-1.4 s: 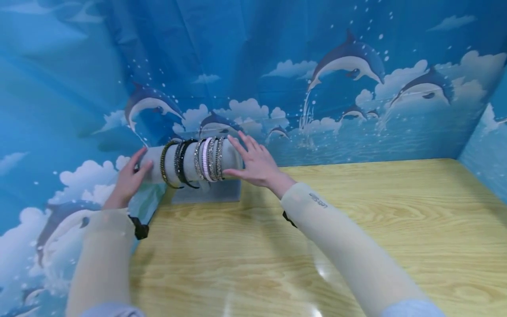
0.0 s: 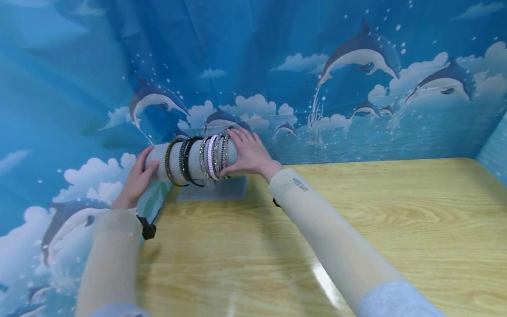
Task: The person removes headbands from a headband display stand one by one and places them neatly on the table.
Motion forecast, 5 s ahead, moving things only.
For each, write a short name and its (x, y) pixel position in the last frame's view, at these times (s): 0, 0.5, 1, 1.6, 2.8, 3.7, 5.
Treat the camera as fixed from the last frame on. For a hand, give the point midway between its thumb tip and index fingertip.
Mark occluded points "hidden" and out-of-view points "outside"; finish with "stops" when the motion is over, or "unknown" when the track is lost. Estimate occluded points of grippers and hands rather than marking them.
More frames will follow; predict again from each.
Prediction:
black rhinestone headband: (224, 155) (224, 155) (225, 155) (236, 153) (245, 153) (255, 153) (284, 168)
right hand: (223, 150) (222, 151) (223, 151) (233, 151) (241, 150) (249, 151) (282, 164)

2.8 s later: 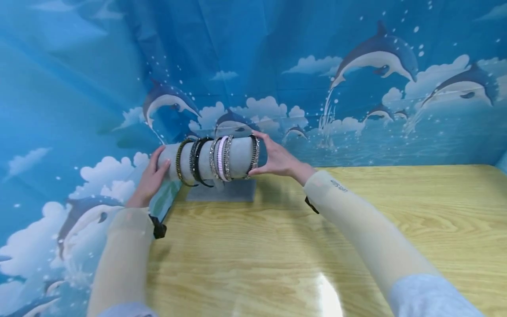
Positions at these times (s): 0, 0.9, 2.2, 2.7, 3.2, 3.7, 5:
black rhinestone headband: (255, 155) (265, 155) (296, 171) (305, 183) (301, 197) (302, 204) (307, 208)
right hand: (250, 152) (259, 152) (292, 166) (292, 176) (288, 194) (286, 202) (297, 189)

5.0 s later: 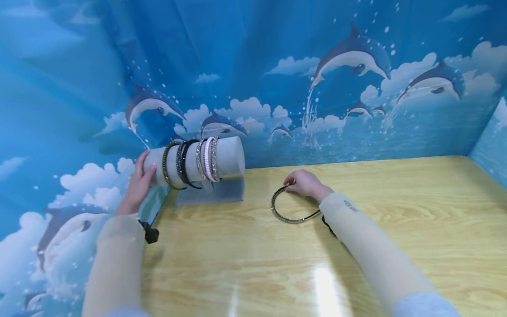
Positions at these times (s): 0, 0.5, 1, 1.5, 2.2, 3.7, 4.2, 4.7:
black rhinestone headband: (292, 204) (279, 197) (279, 192) (269, 191) stops
black rhinestone headband: (214, 158) (214, 158) (214, 158) (214, 158) (214, 158) (215, 158) (215, 158) (224, 155)
right hand: (284, 188) (288, 183) (291, 180) (274, 159) (216, 145) (211, 153) (211, 153) (218, 152)

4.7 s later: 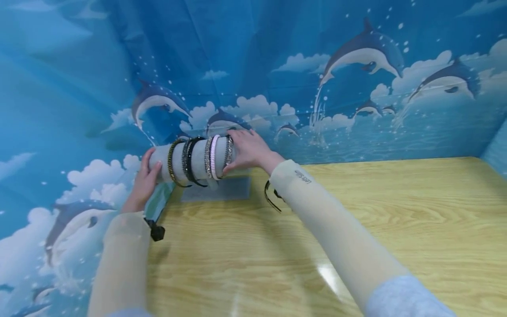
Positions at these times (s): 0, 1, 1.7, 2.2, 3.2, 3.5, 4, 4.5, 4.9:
black rhinestone headband: (230, 153) (248, 153) (264, 154) (290, 154) (334, 171) (337, 181) (334, 194) (332, 198) (340, 200)
right hand: (224, 150) (242, 150) (261, 151) (290, 150) (328, 163) (327, 176) (322, 191) (320, 195) (321, 187)

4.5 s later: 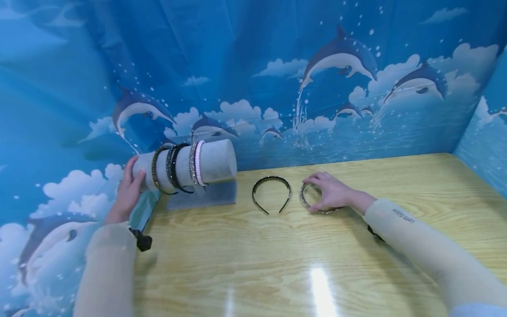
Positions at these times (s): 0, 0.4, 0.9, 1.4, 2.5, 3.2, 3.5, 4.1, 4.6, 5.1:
black rhinestone headband: (316, 197) (323, 199) (325, 199) (319, 198) (314, 189) stops
right hand: (305, 196) (306, 187) (316, 180) (318, 181) (328, 178) (292, 153) (255, 140) (201, 146) (194, 153) (193, 156)

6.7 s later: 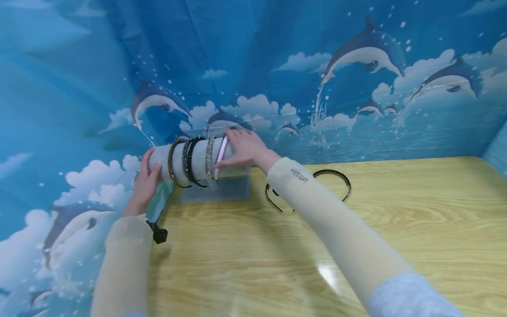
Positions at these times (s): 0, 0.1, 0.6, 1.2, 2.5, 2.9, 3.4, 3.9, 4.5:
pale pink beaded headband: (222, 155) (221, 155) (228, 155) (235, 155) (237, 154) (242, 154) (245, 154) stops
right hand: (218, 148) (216, 148) (221, 147) (231, 148) (231, 149) (235, 149) (238, 148) (244, 151) (248, 150)

